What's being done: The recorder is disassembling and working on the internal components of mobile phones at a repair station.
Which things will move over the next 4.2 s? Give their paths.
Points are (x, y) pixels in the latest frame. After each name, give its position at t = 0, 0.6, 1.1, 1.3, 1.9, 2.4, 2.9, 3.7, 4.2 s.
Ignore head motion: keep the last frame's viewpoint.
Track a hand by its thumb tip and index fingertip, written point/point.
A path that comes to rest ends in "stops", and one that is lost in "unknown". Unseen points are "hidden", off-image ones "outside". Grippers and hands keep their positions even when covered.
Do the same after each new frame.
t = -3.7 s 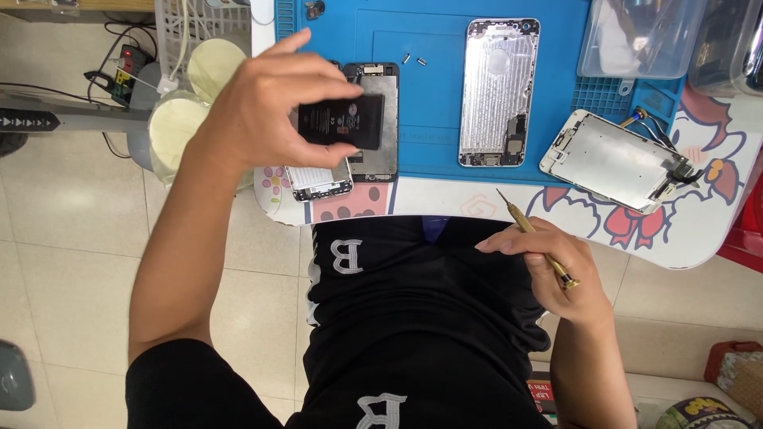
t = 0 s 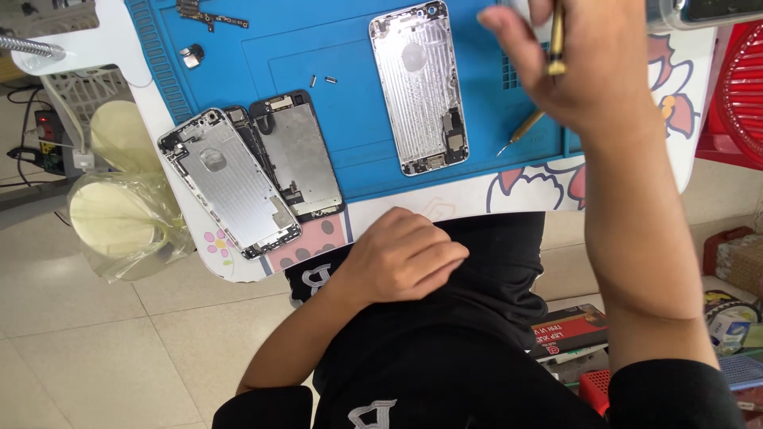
gold precision screwdriver: hidden (513, 178) (502, 182) (479, 200) (402, 231) (403, 228) (406, 225) (512, 255) (465, 232)
silver phone rear housing: (227, 182) (227, 182) (227, 182) (227, 182) (255, 195) (232, 200) (250, 247) (398, 236) (402, 226)
left hand: (456, 264)/(460, 258) (428, 239)/(426, 226) (417, 245)/(413, 234) (414, 270)/(416, 258) (222, 221)/(207, 226) (197, 223)/(199, 232) (205, 264)/(223, 226) (333, 220)/(434, 200) (344, 205)/(425, 177)

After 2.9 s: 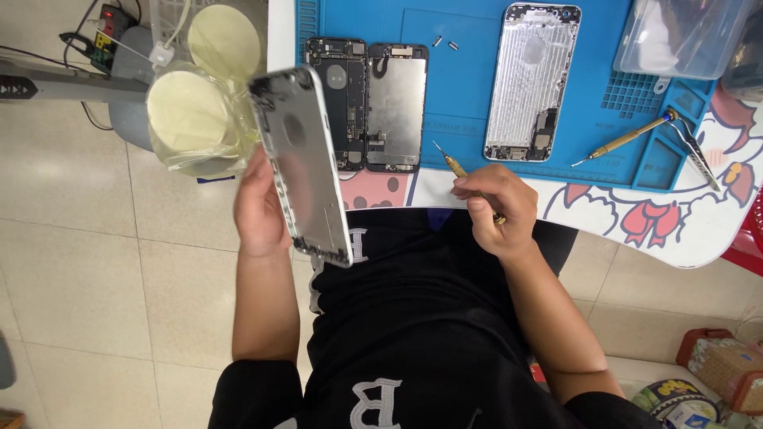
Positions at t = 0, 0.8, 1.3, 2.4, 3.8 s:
gold precision screwdriver: (467, 182) (573, 230) (547, 184) (547, 160) (537, 143)
silver phone rear housing: (303, 167) (453, 193) (459, 186) (468, 187) (472, 189)
left hand: (264, 162)/(290, 134) (409, 149)/(502, 166) (421, 140)/(499, 142) (438, 138)/(508, 156) (450, 132)/(517, 137)
right hand: (471, 191)/(464, 182) (575, 231)/(562, 209) (537, 181)/(527, 166) (532, 158)/(543, 139) (526, 157)/(529, 109)

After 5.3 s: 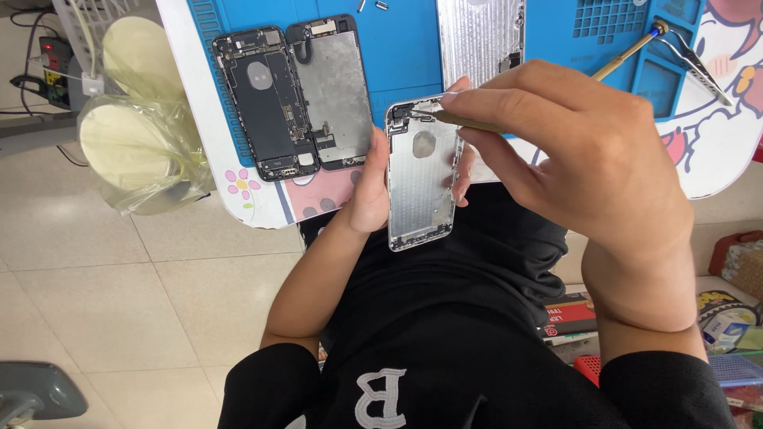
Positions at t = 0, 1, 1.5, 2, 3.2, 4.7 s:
gold precision screwdriver: (479, 124) hidden hidden hidden (405, 160) (393, 139)
silver phone rear housing: (423, 173) (415, 178) (412, 178) (409, 176) (383, 181) (407, 180)
left hand: (365, 124)/(457, 96) (352, 128)/(452, 96) (348, 129)/(447, 92) (342, 129)/(435, 94) (312, 134)/(384, 106) (349, 118)/(429, 106)

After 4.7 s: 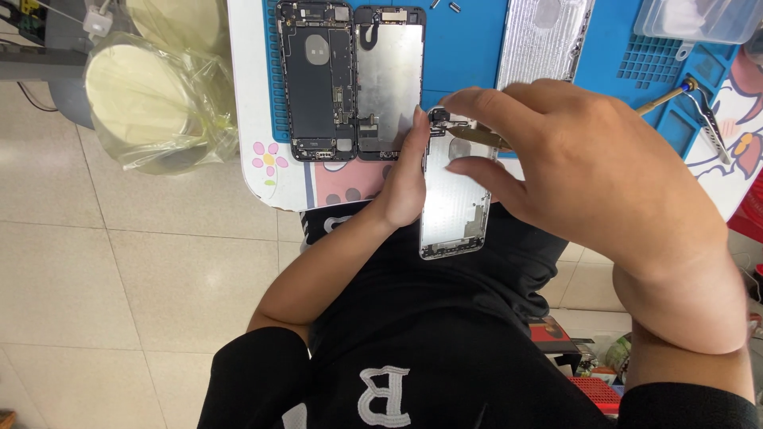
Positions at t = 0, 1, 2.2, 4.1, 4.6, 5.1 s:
gold precision screwdriver: (486, 138) (489, 133) (533, 71) hidden hidden (525, 13)
silver phone rear housing: (457, 182) (464, 182) (455, 205) (447, 193) stops
left hand: (416, 110)/(489, 114) (417, 112)/(495, 106) (409, 136)/(493, 137) (406, 121)/(486, 123) stops
right hand: (468, 160)/(463, 111) (488, 155)/(475, 119) (529, 73)/(510, 47) unknown

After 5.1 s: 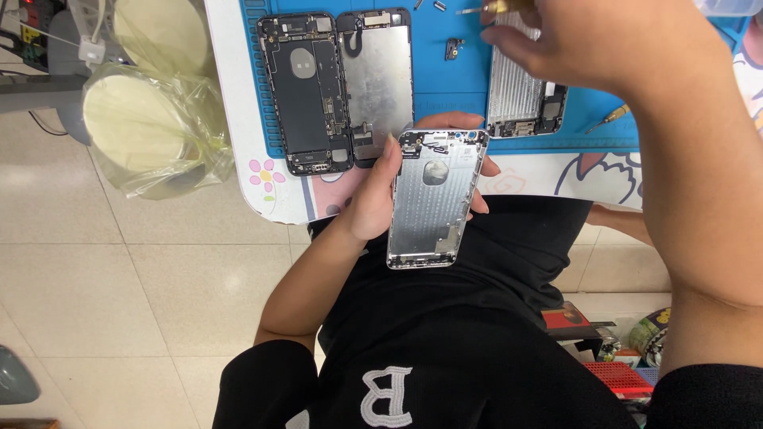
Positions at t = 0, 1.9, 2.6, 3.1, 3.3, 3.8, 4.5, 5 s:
gold precision screwdriver: (503, 6) (494, 2) (538, 28) (574, 49) (590, 59) (491, 175) (519, 268) (465, 287)
silver phone rear housing: (434, 199) (435, 198) (433, 192) (428, 197) (427, 195) (423, 195) (468, 231) (504, 253)
left hand: (387, 132)/(471, 123) (386, 133)/(474, 123) (385, 124)/(471, 120) (375, 118)/(466, 115) (370, 115)/(463, 112) (372, 138)/(445, 119) (367, 208)/(452, 149) (385, 242)/(442, 195)
right hand: (496, 31)/(506, 13) (471, 42)/(485, 10) unknown

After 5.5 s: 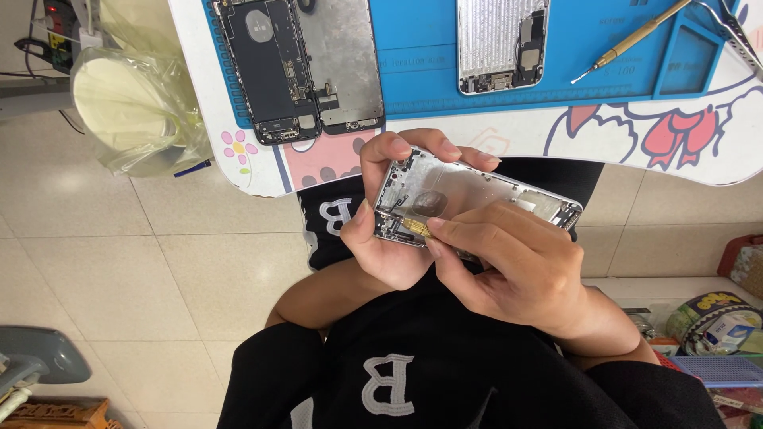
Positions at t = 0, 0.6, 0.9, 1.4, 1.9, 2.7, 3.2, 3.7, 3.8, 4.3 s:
gold precision screwdriver: (429, 232) (430, 228) (429, 224) (420, 216) (419, 210) (409, 231) (412, 232) (411, 227) (410, 225) (409, 211)
silver phone rear housing: (475, 211) (474, 205) (476, 204) (477, 200) (472, 193) (512, 229) (514, 224) (513, 222) (512, 220) (490, 197)
left hand: (358, 202)/(412, 163) (360, 198)/(409, 154) (362, 195)/(412, 156) (364, 189)/(419, 155) (359, 181)/(413, 146) (356, 207)/(402, 180) (357, 201)/(399, 164) (355, 202)/(405, 169) (356, 201)/(406, 171) (357, 189)/(405, 157)
right hand: (431, 237)/(438, 225) (432, 234)/(439, 220) (432, 233)/(440, 218) (429, 230)/(428, 209) (429, 221)/(430, 192) (459, 284)/(430, 222) (440, 269)/(432, 220) (439, 259)/(429, 213) (439, 261)/(428, 213) (423, 228)/(429, 200)

